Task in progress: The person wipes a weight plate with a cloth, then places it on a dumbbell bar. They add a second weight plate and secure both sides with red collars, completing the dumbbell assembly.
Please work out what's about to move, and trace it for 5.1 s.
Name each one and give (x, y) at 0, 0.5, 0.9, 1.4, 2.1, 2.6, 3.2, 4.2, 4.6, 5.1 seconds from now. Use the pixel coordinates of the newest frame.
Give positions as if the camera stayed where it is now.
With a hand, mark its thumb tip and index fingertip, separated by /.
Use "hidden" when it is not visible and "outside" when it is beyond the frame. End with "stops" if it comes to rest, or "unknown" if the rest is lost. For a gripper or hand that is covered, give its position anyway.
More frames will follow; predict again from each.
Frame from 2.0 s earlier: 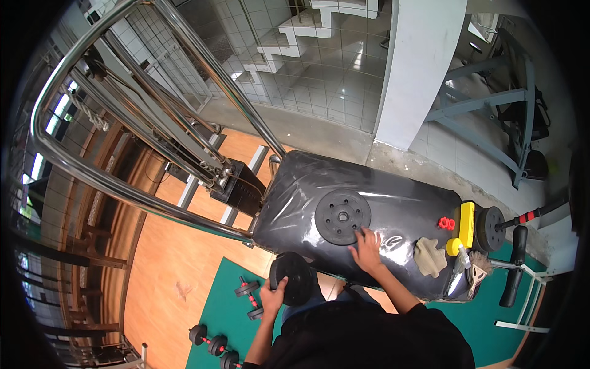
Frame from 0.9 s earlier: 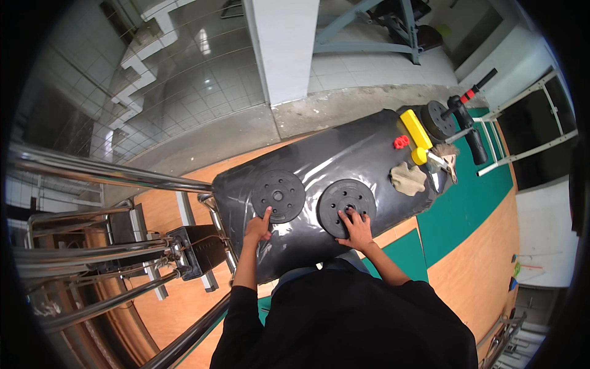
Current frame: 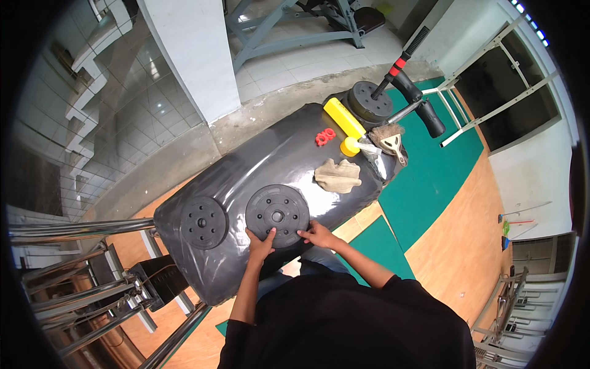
large black weight plate: (277, 216) (287, 199) (286, 200) (290, 196) stops
beige cloth: (337, 176) (337, 176) (337, 176) (337, 176) (337, 176) (337, 176) (337, 176) (337, 175) (322, 169) (310, 196)
clear spray bottle: (374, 159) (371, 157) (388, 158) (365, 216) (355, 215) (358, 230) (388, 167) (372, 160) stops
left hand: (275, 230)/(247, 226) (280, 217)/(251, 215) (277, 219)/(250, 219) (249, 210)/(257, 218) (252, 214)/(262, 217) (253, 217)/(262, 217) (254, 218)/(261, 219) (267, 217)/(264, 218) (295, 224)/(254, 198) (303, 226)/(256, 198)
right hand: (299, 231)/(311, 222) (356, 162)/(360, 150) (381, 152)/(386, 140) (339, 197)/(341, 206) (333, 194)/(333, 200) (328, 218)/(332, 220) (376, 169)/(379, 150) (338, 200)/(339, 185) (326, 175)/(319, 159) (317, 204)/(304, 196)

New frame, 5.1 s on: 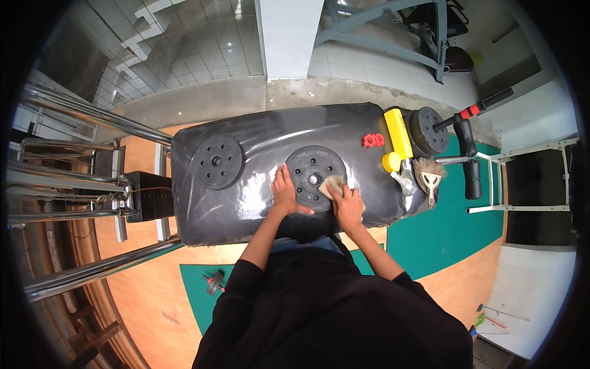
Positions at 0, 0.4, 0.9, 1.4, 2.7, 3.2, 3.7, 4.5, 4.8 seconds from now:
beige cloth: (334, 188) (335, 163) (329, 198) (315, 172) (304, 171) (303, 174) (325, 165) (313, 200) (314, 197)
left hand: (311, 213)/(281, 164) (312, 213)/(283, 163) (313, 213)/(284, 164) (312, 213)/(283, 164) (278, 174)/(280, 180) (275, 172)/(282, 173) (284, 174)/(283, 172) stops
right hand: (335, 200)/(328, 185) (335, 165)/(327, 154) (330, 204)/(321, 193) (314, 181)/(306, 167) (310, 176)/(297, 168) (309, 178)/(295, 171) (326, 171)/(314, 160) (318, 205)/(306, 197) (316, 200)/(304, 192)

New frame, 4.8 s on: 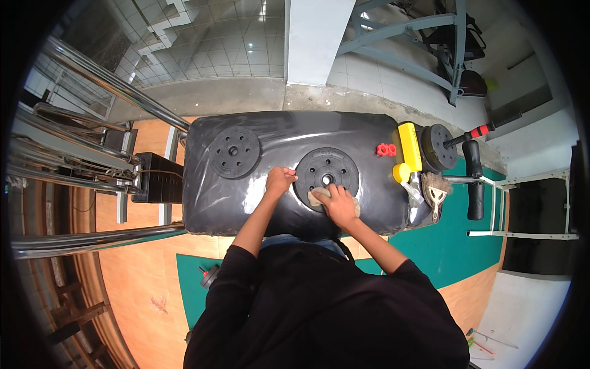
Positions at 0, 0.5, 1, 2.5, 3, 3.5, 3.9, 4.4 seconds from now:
beige cloth: (324, 197) (340, 196) (337, 187) (310, 194) (354, 161) (318, 161) (349, 183) (359, 182)
left hand: (296, 178)/(293, 173) (294, 179)/(290, 175) (294, 180)/(292, 176) (294, 179)/(292, 175) (296, 179)/(293, 175) (294, 179)/(292, 176) (295, 178)/(293, 191) (303, 187)/(295, 195)
right hand: (325, 201)/(313, 193) (342, 200)/(332, 193) (337, 193)/(328, 182) (308, 200)/(298, 188) (350, 160)/(348, 148) (316, 164)/(307, 153) (346, 197)/(345, 179) (358, 191)/(361, 176)

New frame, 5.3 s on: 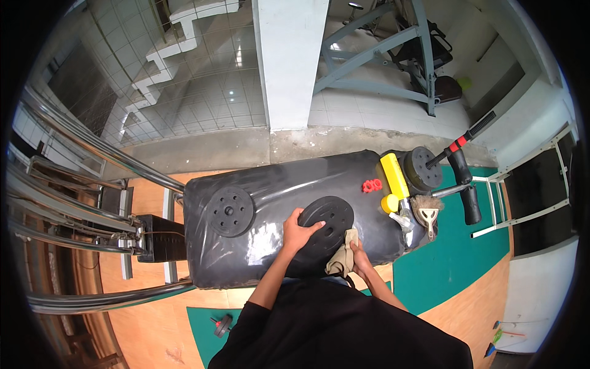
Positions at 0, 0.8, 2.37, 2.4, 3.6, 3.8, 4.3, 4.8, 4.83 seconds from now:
large black weight plate: (325, 227) (312, 231) (315, 233) (318, 230) (322, 220) (320, 222) (318, 227) (324, 228) (323, 227)
beige cloth: (343, 256) (324, 208) (323, 215) (328, 212) (353, 199) (339, 196) (341, 197) (330, 207) (331, 206)
left hand: (322, 223)/(309, 214) (325, 232)/(317, 211) (320, 239)/(313, 222) (320, 238)/(313, 221) (308, 239)/(297, 223) (318, 232)/(308, 215) (310, 246)/(302, 226) (330, 234)/(326, 214) (331, 234)/(324, 212)
right hand: (351, 239)/(350, 233) (327, 213)/(328, 203) (330, 219)/(332, 208) (331, 219)/(333, 207) (357, 192)/(356, 187) (344, 200)/(344, 193) (343, 201)/(345, 191) (335, 213)/(337, 203) (335, 212)/(337, 202)

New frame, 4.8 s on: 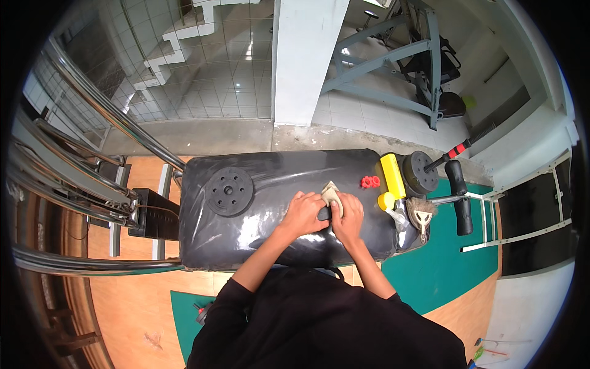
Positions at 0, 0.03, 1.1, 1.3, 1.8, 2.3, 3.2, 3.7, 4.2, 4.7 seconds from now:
large black weight plate: (324, 214) (323, 213) (320, 203) (323, 213) (306, 208) stops
beige cloth: (331, 196) (332, 195) (343, 195) (353, 226) (338, 237) (352, 219) stops
clear spray bottle: (399, 222) (399, 222) (399, 222) (399, 222) (399, 222) (399, 220) (368, 263) (350, 266) (394, 236) (398, 224)
left hand: (328, 223)/(326, 202) (329, 223)/(324, 200) (337, 212)/(338, 198) (334, 243)/(344, 225) (306, 243)/(295, 202) (273, 244)/(259, 212) (278, 241)/(265, 206) (266, 256)/(256, 242) (296, 265)/(285, 255) (324, 277)/(310, 269)
right hand: (336, 201)/(338, 192) (336, 200)/(338, 192) (346, 203)/(349, 192) (359, 221)/(361, 217) (335, 224)/(343, 215) (384, 228)/(403, 207) (366, 231)/(359, 242) (333, 240)/(334, 246) (385, 242)/(384, 227) (383, 224)/(386, 212)

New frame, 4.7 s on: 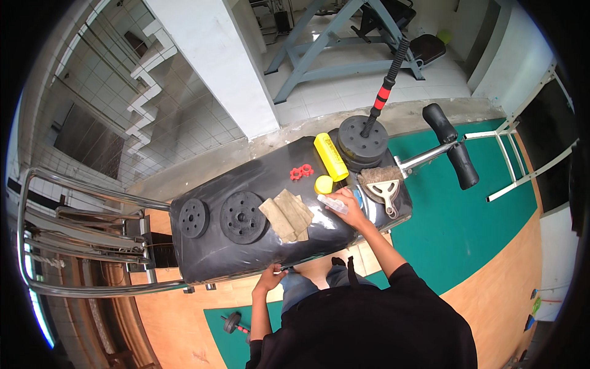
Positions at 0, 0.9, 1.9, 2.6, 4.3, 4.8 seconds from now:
beige cloth: (287, 216) (289, 212) (254, 208) (258, 210) (249, 197) (236, 199)
left hand: (288, 272)/(279, 266) (261, 300)/(256, 297) (254, 239)/(228, 213) (257, 241)/(230, 216) (251, 243)/(232, 219) (249, 241)/(236, 223)
right hand: (327, 210)/(326, 197) (286, 211)/(295, 193) (266, 213)/(255, 204) (273, 218)/(262, 208) (260, 200)/(254, 193) (245, 196)/(240, 193)

